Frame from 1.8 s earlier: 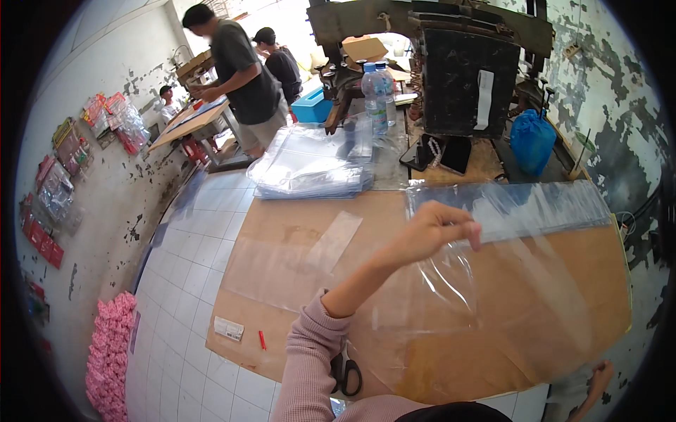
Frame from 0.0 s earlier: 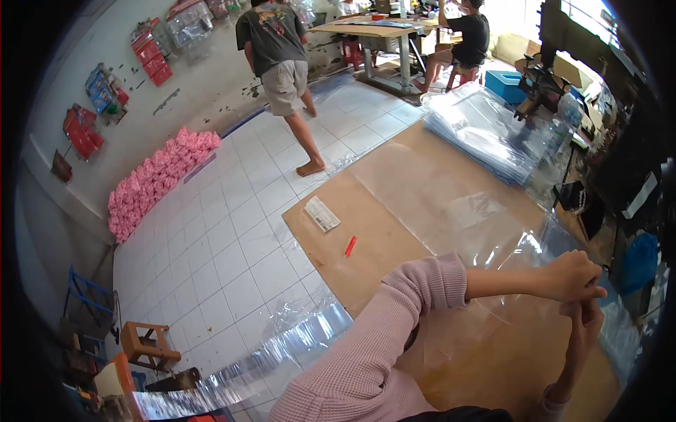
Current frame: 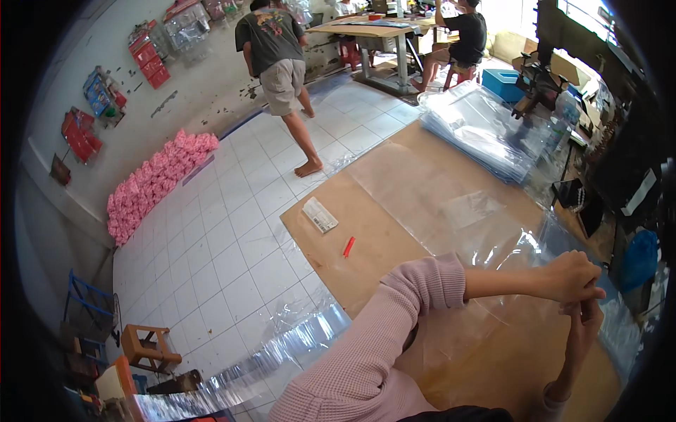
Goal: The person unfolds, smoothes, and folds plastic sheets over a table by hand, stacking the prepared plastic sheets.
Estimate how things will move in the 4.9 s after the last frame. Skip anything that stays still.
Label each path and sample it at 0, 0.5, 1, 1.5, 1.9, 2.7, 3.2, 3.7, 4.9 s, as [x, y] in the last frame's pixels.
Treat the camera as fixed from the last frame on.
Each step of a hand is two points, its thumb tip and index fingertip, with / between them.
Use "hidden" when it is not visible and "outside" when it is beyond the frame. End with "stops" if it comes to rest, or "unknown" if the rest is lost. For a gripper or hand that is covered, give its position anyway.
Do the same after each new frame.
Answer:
long clear plastic sheet: [496, 251] [478, 244] [494, 265] [490, 254] [503, 265] [530, 299] [492, 252] [488, 225] [517, 233]
left hand: [598, 294]/[583, 286] [579, 305]/[576, 293] [584, 297]/[579, 288] [581, 303]/[573, 294] [582, 295]/[580, 288] [578, 296]/[572, 286] [594, 298]/[596, 289] [604, 273]/[601, 257] [604, 255]/[588, 244]
right hand: [577, 296]/[571, 297] [585, 296]/[584, 294] [589, 294]/[588, 295] [582, 299]/[585, 304] [587, 291]/[588, 291] [583, 298]/[580, 297] [610, 285]/[618, 269] [610, 271]/[607, 264] [571, 414]/[592, 398]

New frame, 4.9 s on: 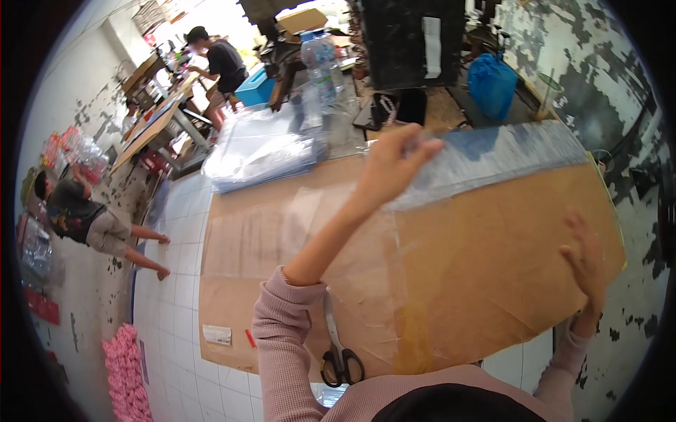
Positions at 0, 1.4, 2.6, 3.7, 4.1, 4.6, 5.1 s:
long clear plastic sheet: [333, 216] [392, 172] [297, 233] [407, 271] [407, 277] [399, 274] [413, 273]
left hand: [435, 140]/[412, 146] [391, 170]/[394, 168] [288, 256]/[294, 251] [364, 332]/[370, 326] [163, 344]/[161, 342] [188, 332]/[184, 342] [396, 260]/[387, 228]
right hand: [566, 249]/[572, 217] [544, 110]/[511, 121] [314, 228]/[316, 226] [486, 249]/[485, 246] [593, 202]/[591, 213] [624, 209]/[609, 209] [631, 220]/[620, 222]

